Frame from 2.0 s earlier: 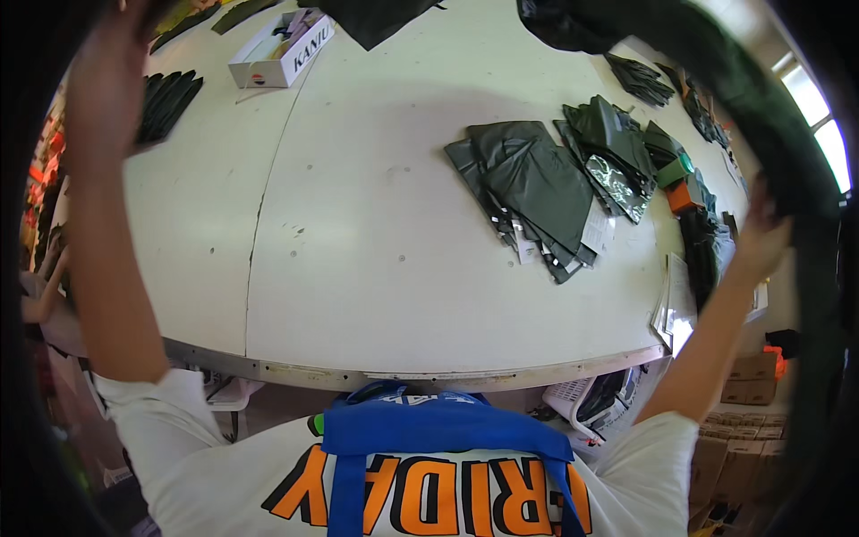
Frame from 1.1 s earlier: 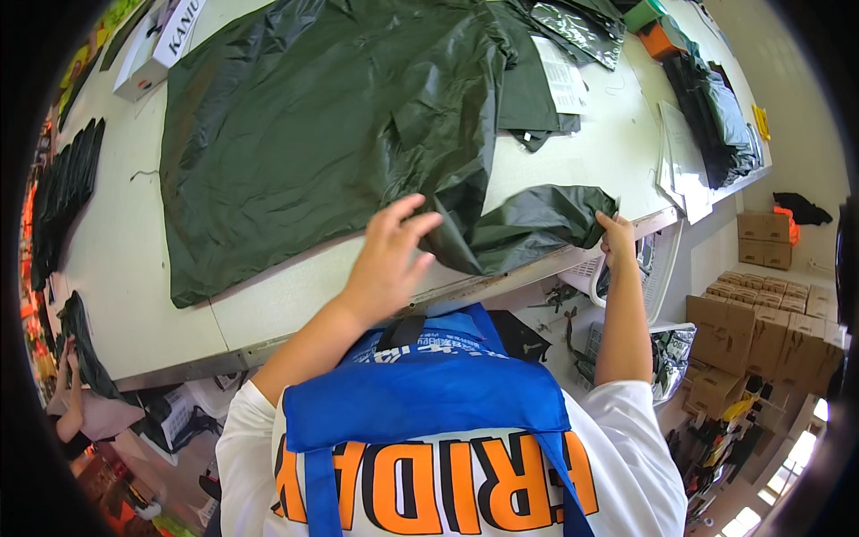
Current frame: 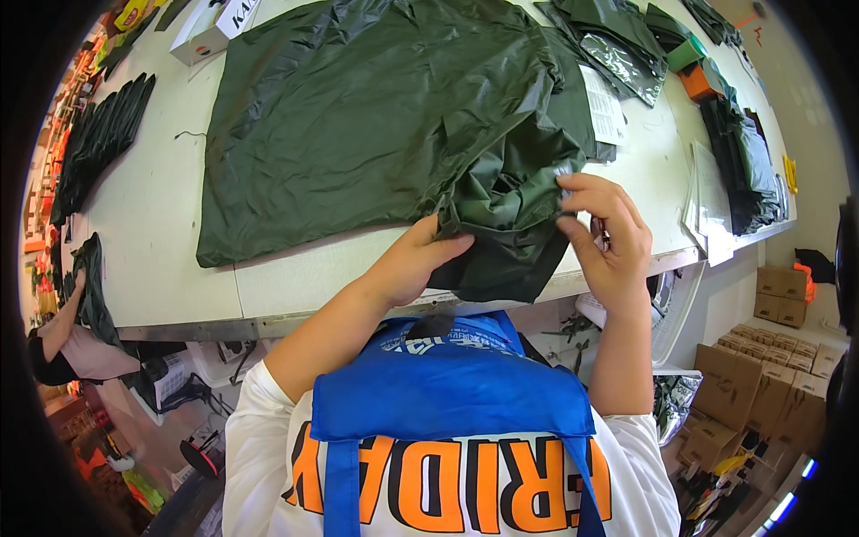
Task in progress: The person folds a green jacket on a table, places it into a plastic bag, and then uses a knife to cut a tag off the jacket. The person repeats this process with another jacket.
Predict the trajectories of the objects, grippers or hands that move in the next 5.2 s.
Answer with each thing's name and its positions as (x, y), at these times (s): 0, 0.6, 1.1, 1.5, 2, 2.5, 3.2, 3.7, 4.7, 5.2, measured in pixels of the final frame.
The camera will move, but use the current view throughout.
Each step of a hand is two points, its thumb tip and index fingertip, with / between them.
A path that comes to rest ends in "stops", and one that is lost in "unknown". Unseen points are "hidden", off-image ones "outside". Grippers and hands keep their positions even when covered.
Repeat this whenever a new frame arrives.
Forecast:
dark green rain jacket: (389, 121) (359, 131) (333, 138) (331, 150) (356, 147) (358, 117) (391, 144) (414, 161) (391, 117) (434, 172)
pink-handled thread snips: (600, 235) (638, 384) (637, 365) (517, 189) hidden hidden hidden hidden hidden hidden
left hand: (469, 242)/(485, 215) (448, 260)/(444, 190) (315, 315)/(326, 312) (199, 279)/(202, 273) (234, 277)/(242, 275) (157, 251)/(148, 245) (273, 269)/(278, 273) (242, 134)/(229, 130) (238, 82)/(226, 83) (257, 270)/(237, 267)
right hand: (574, 228)/(566, 207) (587, 318)/(611, 321) (571, 305)/(578, 304) (504, 186)/(476, 155) (560, 130)/(533, 98) (579, 105)/(569, 102) (520, 274)/(514, 264) (762, 298)/(758, 299) (544, 8)/(544, 8) (652, 164)/(655, 130)

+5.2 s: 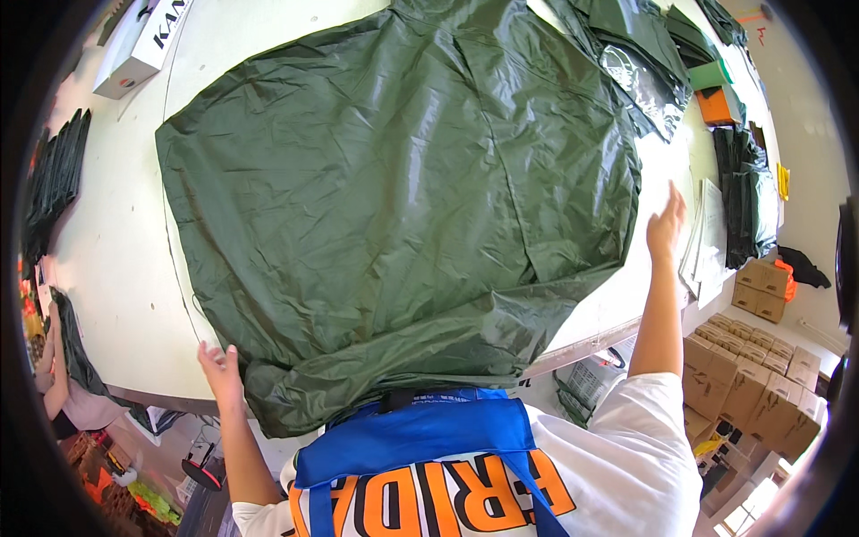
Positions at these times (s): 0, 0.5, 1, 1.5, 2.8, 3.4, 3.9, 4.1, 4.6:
dark green rain jacket: (409, 208) (428, 220) (393, 256) (380, 287) (375, 295) (389, 289) (376, 249) (394, 251) (415, 258)
left hand: (230, 348)/(208, 342) (218, 339)/(216, 331) (234, 373)/(240, 382) (232, 399)/(236, 374) (302, 429)/(284, 415) (267, 428)/(263, 418) (232, 348)/(237, 333) (248, 357)/(250, 350) (247, 368)/(240, 384)
right hand: (662, 217)/(673, 181) (632, 165)/(636, 173) (641, 269)/(624, 251) (594, 259)/(593, 245) (502, 384)/(477, 357) (560, 365)/(545, 346) (498, 182)/(513, 179) (537, 196)/(548, 179) (602, 282)/(610, 284)

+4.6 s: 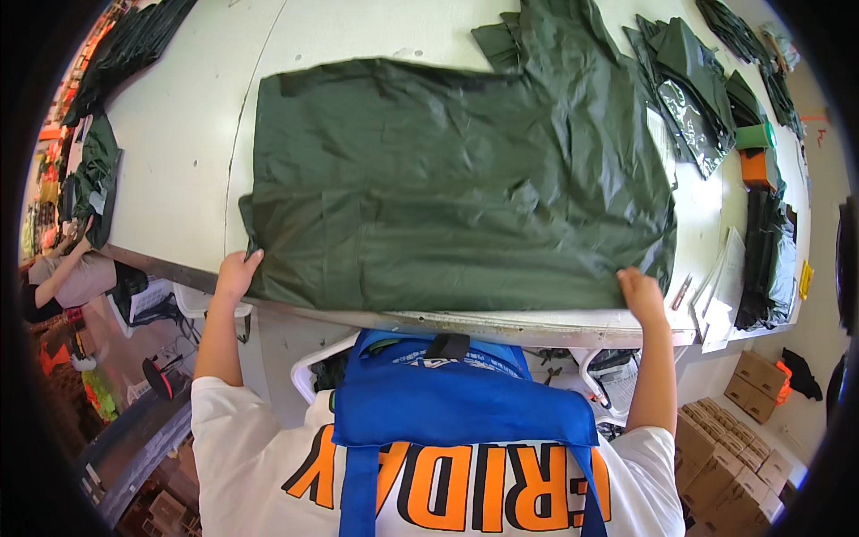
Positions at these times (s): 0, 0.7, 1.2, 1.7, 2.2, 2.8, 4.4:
dark green rain jacket: (463, 188) (486, 203) (485, 150) (461, 177) (418, 188) (406, 206) (412, 179)
left hand: (259, 252)/(245, 268) (482, 159)/(490, 127) (538, 139)/(536, 97) (479, 229)/(487, 206) (290, 156)/(269, 144) (411, 220)/(394, 194) (298, 115)/(300, 127)
right hand: (621, 274)/(628, 281) (592, 43)/(616, 38) outside (607, 218)/(610, 177) (542, 201)/(538, 165) (437, 254)/(441, 189) (511, 88)/(536, 95)

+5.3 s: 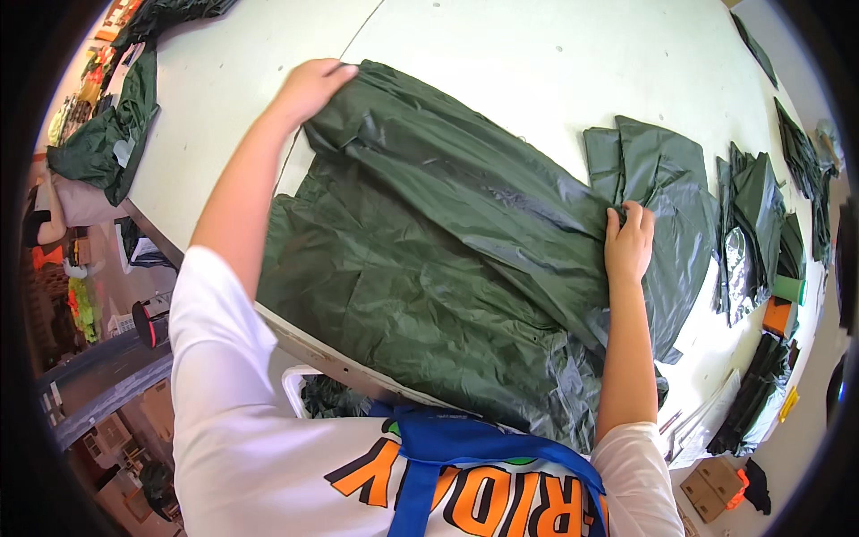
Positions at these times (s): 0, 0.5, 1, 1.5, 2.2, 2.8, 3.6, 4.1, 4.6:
dark green rain jacket: (450, 248) (459, 271) (462, 305) (486, 336) (496, 336) (519, 375) (575, 364) (585, 365) (590, 367)
left hand: (347, 74)/(343, 84) (351, 79)/(356, 71) (289, 288)/(288, 265) (347, 269)/(344, 227) (363, 273)/(355, 234) (455, 405)/(465, 301) (504, 371)/(518, 344) (492, 373)/(500, 341) (501, 366)/(509, 333)
right hand: (616, 207)/(625, 212) (651, 266)/(657, 249) (514, 422)/(515, 420) (656, 389)/(658, 374) (462, 384)/(484, 343) (487, 314)/(474, 286) (736, 284)/(742, 279) (754, 429)/(740, 448) (744, 444)/(743, 439)

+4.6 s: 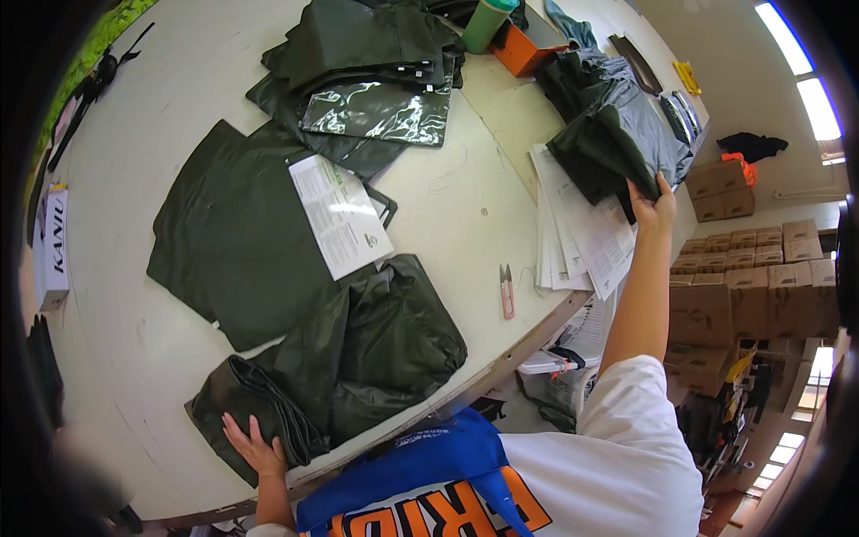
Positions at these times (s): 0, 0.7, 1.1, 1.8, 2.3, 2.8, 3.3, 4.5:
dark green rain jacket: (329, 369) (327, 372) (309, 386) (279, 409) (347, 408) (379, 342) (336, 296) (331, 422)
folded green rain trousers: (611, 148) (585, 169) (570, 201) (252, 528) (227, 456) (247, 439) (306, 436) hidden
right hand: (658, 174)/(651, 170) (580, 202)/(582, 209) (578, 233)/(572, 232) (488, 355)/(434, 279) (246, 355)/(253, 314) (399, 306)/(425, 271) (352, 217)/(352, 184) (372, 484)/(344, 463)

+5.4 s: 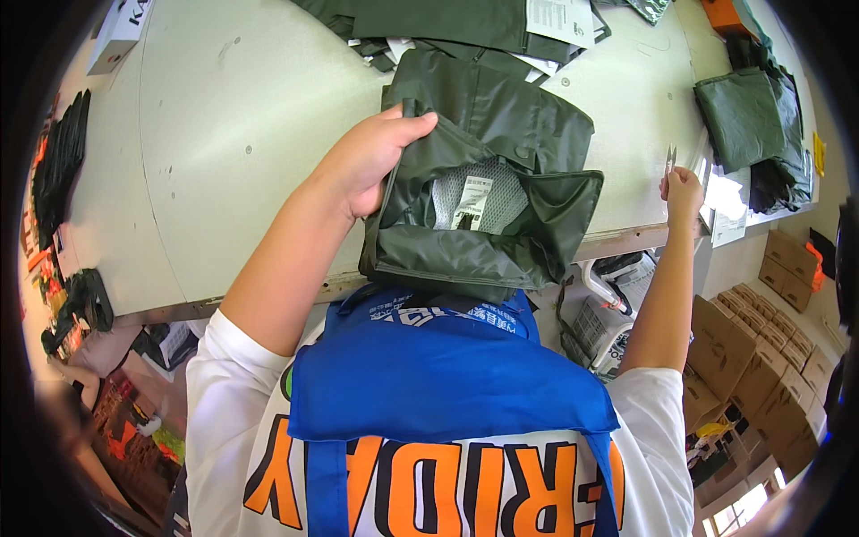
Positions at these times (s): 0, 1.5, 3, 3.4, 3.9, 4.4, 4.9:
dark green rain jacket: (483, 175) (466, 176) (465, 180) (447, 192) (443, 192) (454, 133) (425, 191)
pink-handled thread snips: (670, 168) (509, 154) (618, 165) stops
left hand: (433, 115)/(447, 117) (423, 123)/(433, 123) (401, 273)/(416, 263) (429, 291)/(446, 275) (372, 188)/(356, 176) (438, 218)/(432, 175) (454, 251)/(457, 236)
right hand: (669, 172)/(669, 173) (508, 168)/(520, 157) (509, 302)/(502, 282) (543, 128)/(571, 90) (485, 187)/(546, 169) (531, 155)/(550, 70) (438, 294)/(479, 194)

